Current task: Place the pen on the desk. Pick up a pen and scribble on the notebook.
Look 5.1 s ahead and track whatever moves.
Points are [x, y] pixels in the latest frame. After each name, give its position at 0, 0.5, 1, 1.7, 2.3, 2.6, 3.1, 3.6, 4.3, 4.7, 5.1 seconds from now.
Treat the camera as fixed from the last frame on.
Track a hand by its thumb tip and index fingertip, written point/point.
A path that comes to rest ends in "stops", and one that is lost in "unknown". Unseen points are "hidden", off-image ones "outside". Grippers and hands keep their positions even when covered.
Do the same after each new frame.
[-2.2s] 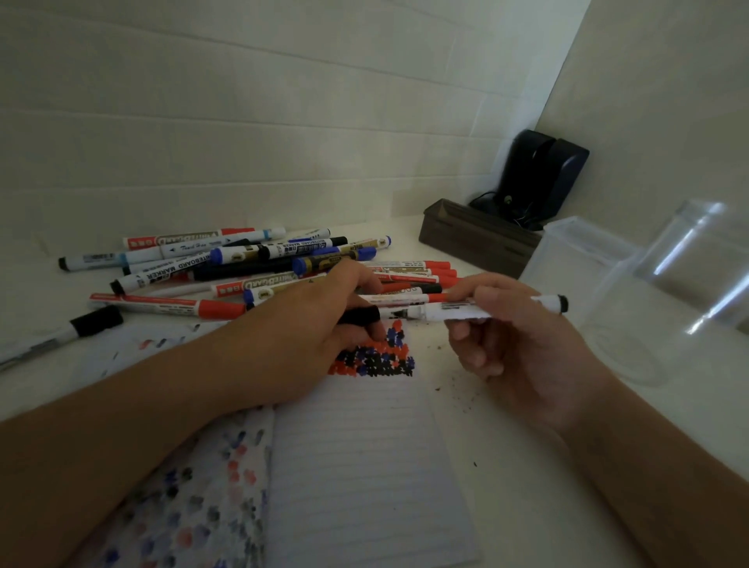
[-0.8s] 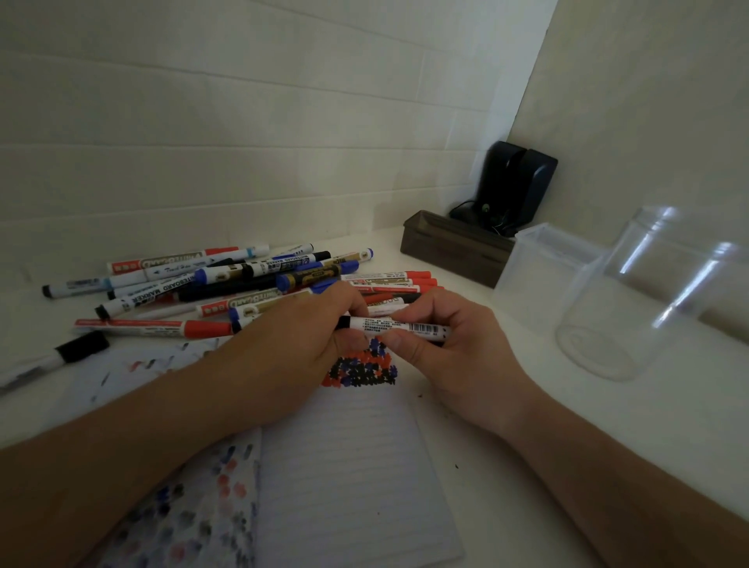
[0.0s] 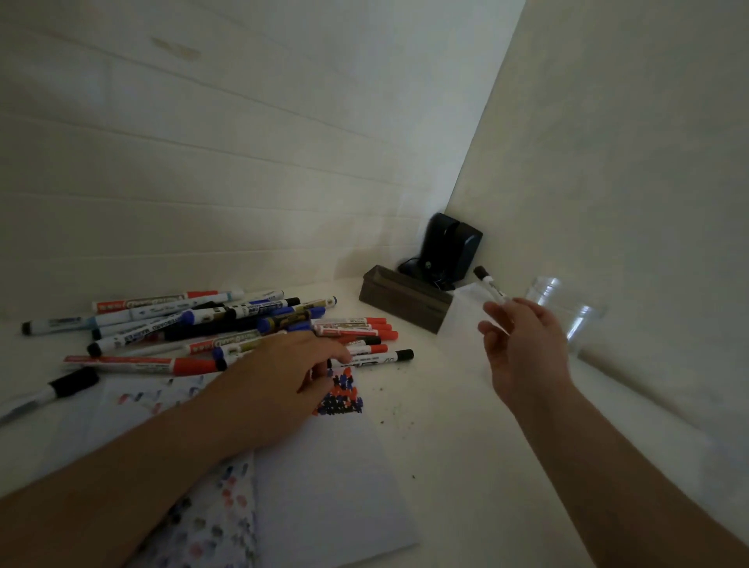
white marker with black cap: [497, 293] [449, 293] [396, 289] [410, 302] stops
white marker with black cap and W logo: [377, 358] [377, 358] [377, 358] [374, 332] [367, 344] [367, 341] [334, 363] [329, 375] [327, 380] stops
left hand: [335, 372]/[358, 352] [328, 372]/[352, 369] [332, 367]/[351, 363] [318, 361]/[330, 352] [333, 360]/[343, 355] [339, 363]/[350, 338] [282, 457]/[286, 389] [282, 447]/[271, 395] stops
right hand: [501, 305]/[503, 299] [461, 304]/[462, 294] [415, 269]/[422, 264] [393, 341]/[378, 335] [334, 334]/[355, 349] [342, 332]/[361, 344] [280, 382]/[297, 379] [279, 395]/[289, 400] [275, 403]/[294, 404] stops

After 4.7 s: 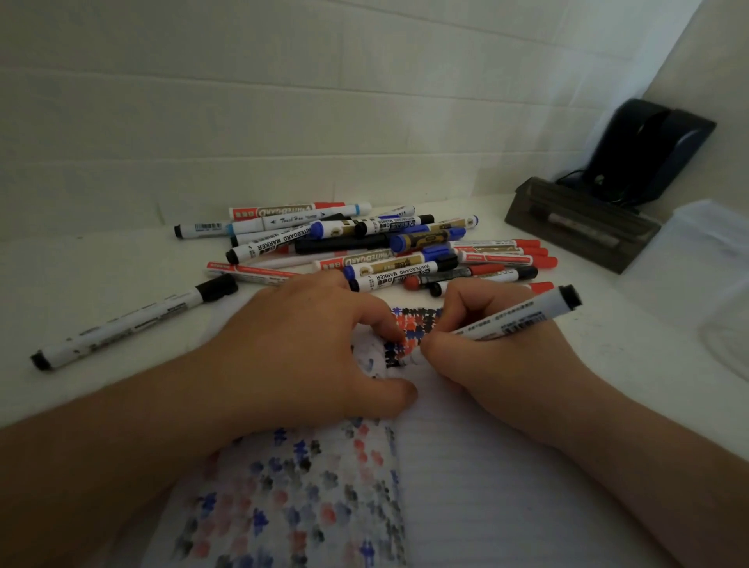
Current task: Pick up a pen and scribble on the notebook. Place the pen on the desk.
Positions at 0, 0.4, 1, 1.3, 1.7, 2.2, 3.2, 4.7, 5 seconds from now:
white marker with black cap and W logo: [497, 323] [495, 326] [521, 303] [533, 272] [499, 289] [450, 281] [535, 205] [579, 241] [579, 241]
white marker with red cap: [529, 289] [529, 289] [529, 289] [529, 289] [529, 289] [529, 289] [529, 289] [546, 261] [552, 259]
left hand: [426, 400]/[408, 335] [426, 399]/[408, 332] [432, 401]/[415, 329] [372, 309]/[411, 258] [388, 314]/[419, 271] [400, 268]/[417, 274] [489, 280]/[487, 241] [503, 268]/[497, 268] [520, 267]/[493, 276]
right hand: [418, 344]/[442, 347] [414, 342]/[440, 349] [439, 307]/[468, 317] [523, 269]/[495, 263] [513, 288]/[480, 283] [467, 301]/[464, 269] [583, 227]/[572, 227] [493, 262]/[524, 267] [505, 243]/[529, 269]

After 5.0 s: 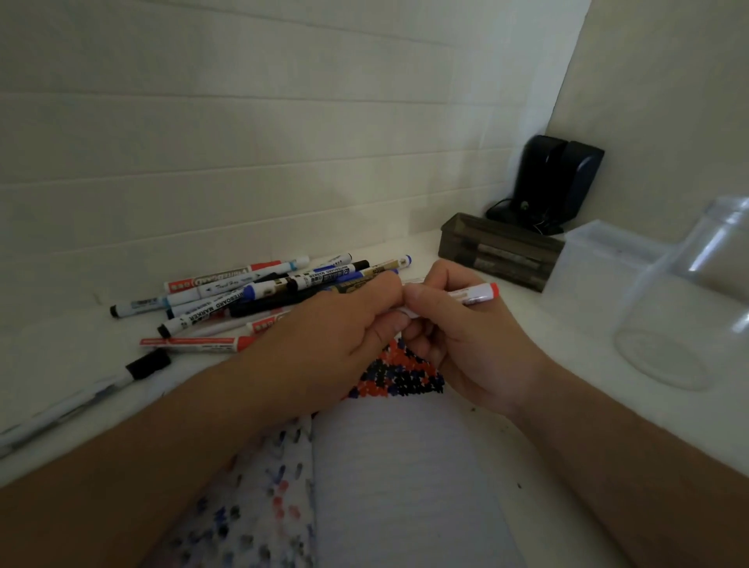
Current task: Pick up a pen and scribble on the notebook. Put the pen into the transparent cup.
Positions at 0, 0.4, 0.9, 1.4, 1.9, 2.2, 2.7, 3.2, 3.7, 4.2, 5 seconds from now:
white marker with red cap: [442, 300] [454, 288] [437, 330] [423, 356] [424, 356] [424, 353] [421, 355] [427, 318] [389, 330] [374, 334] outside
left hand: [409, 312]/[395, 321] [409, 335]/[379, 291] [341, 440]/[345, 384] [350, 444]/[339, 388] [349, 445]/[338, 389] [349, 445]/[338, 389] [350, 444]/[339, 388] [310, 355]/[321, 321] [322, 347]/[322, 341] [325, 349]/[323, 338] [380, 437]/[384, 388]
right hand: [404, 289]/[424, 310] [422, 275]/[424, 287] [360, 366]/[374, 364] [340, 382]/[356, 387] [341, 383]/[360, 389] [344, 383]/[362, 388] [342, 381]/[359, 385] [363, 325]/[368, 326] [376, 324]/[344, 325] [356, 329]/[342, 335] outside

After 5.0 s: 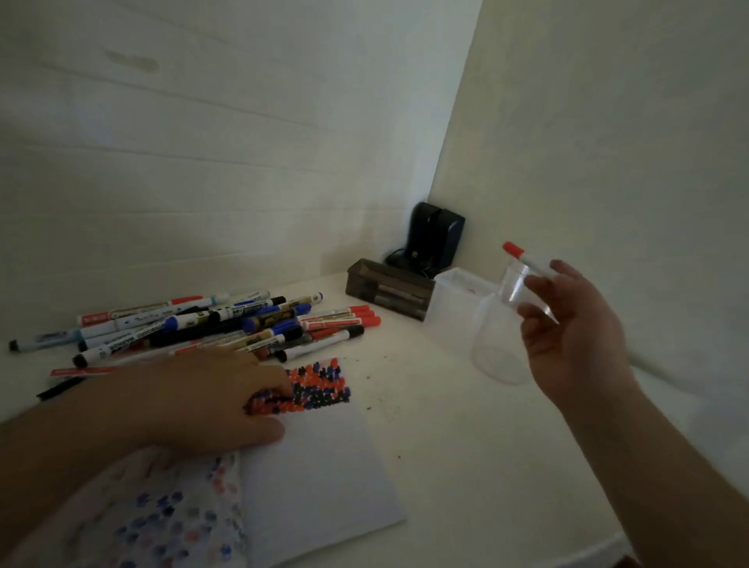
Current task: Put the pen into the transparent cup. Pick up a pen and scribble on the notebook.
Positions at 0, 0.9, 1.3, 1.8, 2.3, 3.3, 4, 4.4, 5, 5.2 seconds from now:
white marker with red cap: [541, 269] [501, 346] stops
white marker with black cap and barcode: [320, 344] [321, 342] [371, 288] [357, 322] [347, 326] [338, 347] [312, 364] stops
left hand: [297, 430]/[301, 397] [300, 347]/[314, 337] [291, 331]/[308, 319] [340, 340]/[323, 339] [334, 343]/[328, 330] [281, 451]/[277, 394] [279, 445]/[271, 397] stops
right hand: [546, 281]/[545, 266] [326, 344]/[321, 329] [360, 288]/[359, 300] [319, 324]/[339, 329] [316, 331]/[341, 337] [290, 371]/[304, 372] [274, 390]/[290, 392] [274, 393]/[289, 394] [277, 392]/[293, 393] [280, 387]/[294, 388]

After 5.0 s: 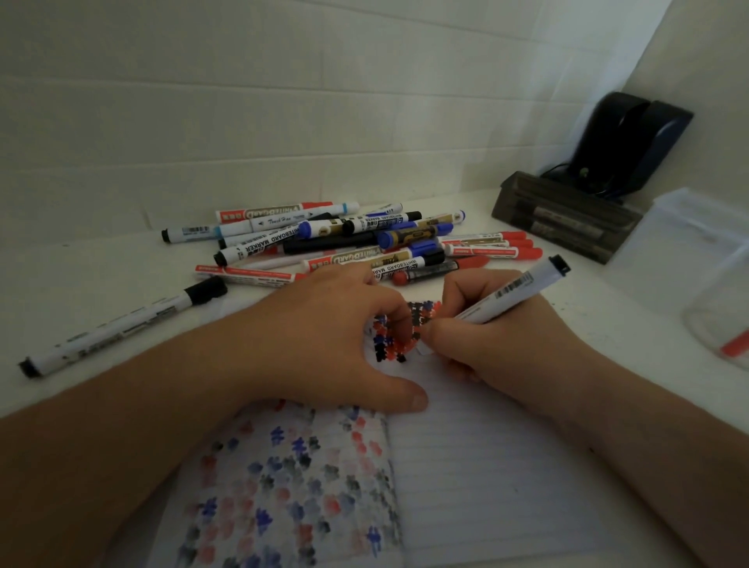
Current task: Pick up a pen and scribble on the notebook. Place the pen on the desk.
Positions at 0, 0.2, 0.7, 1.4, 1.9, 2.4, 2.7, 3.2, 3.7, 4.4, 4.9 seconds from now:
white marker with black cap and barcode: [494, 303] [492, 301] [527, 253] [475, 265] [477, 257] [503, 210] [574, 175] [574, 205] hidden hidden hidden
black marker with red cap: [439, 269] [439, 269] [439, 269] [439, 269] [439, 269] [439, 269] [439, 269] [439, 270] [482, 249] [546, 268] [487, 309]
left hand: [433, 401]/[416, 334] [434, 403]/[416, 336] [385, 299]/[397, 267] [398, 269]/[409, 261] [415, 262]/[417, 257] [401, 260]/[410, 227] [375, 265]/[388, 255] [374, 265]/[387, 257] [441, 282]/[447, 249] [438, 395]/[442, 293] [442, 389]/[420, 320]
right hand: [422, 329]/[446, 335] [426, 322]/[448, 329] [479, 257]/[481, 253] [456, 267]/[458, 257] [463, 258]/[454, 253] [556, 208]/[546, 195] [608, 179]/[596, 175] [440, 281]/[435, 258] [439, 253]/[454, 252] [504, 278]/[495, 270] [427, 330]/[445, 334]

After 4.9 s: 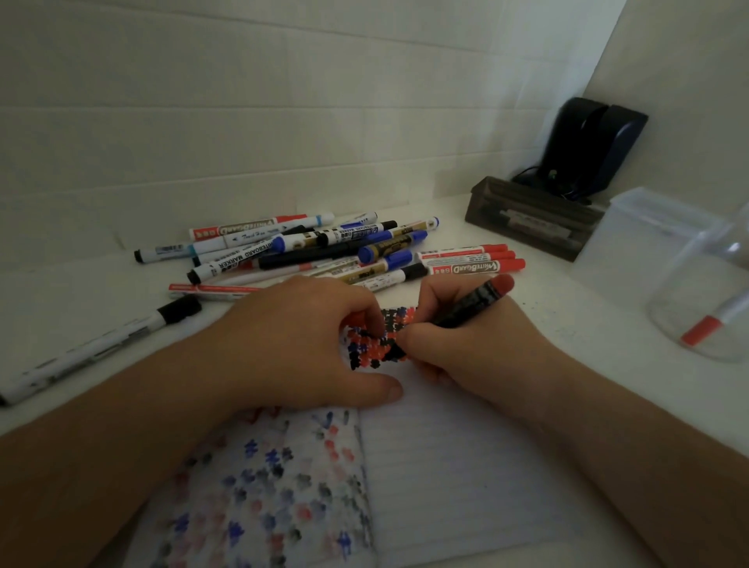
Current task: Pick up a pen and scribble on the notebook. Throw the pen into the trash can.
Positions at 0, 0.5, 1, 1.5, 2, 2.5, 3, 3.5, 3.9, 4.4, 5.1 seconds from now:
black marker with red cap: [456, 313] [455, 313] [451, 315] [457, 313] [440, 308] [423, 296] [493, 371] outside outside hidden hidden
left hand: [411, 393]/[393, 327] [412, 395]/[393, 329] [412, 394]/[393, 330] [415, 395]/[395, 328] [416, 389]/[397, 320] [412, 359]/[397, 276] [461, 384]/[462, 355] outside outside outside [368, 269]/[388, 258]
right hand: [399, 336]/[416, 339] [400, 339]/[414, 343] [395, 339]/[412, 342] [397, 337]/[415, 336] [399, 312]/[393, 301] [414, 277]/[425, 297] [479, 366]/[487, 358] outside outside outside [467, 249]/[453, 236]

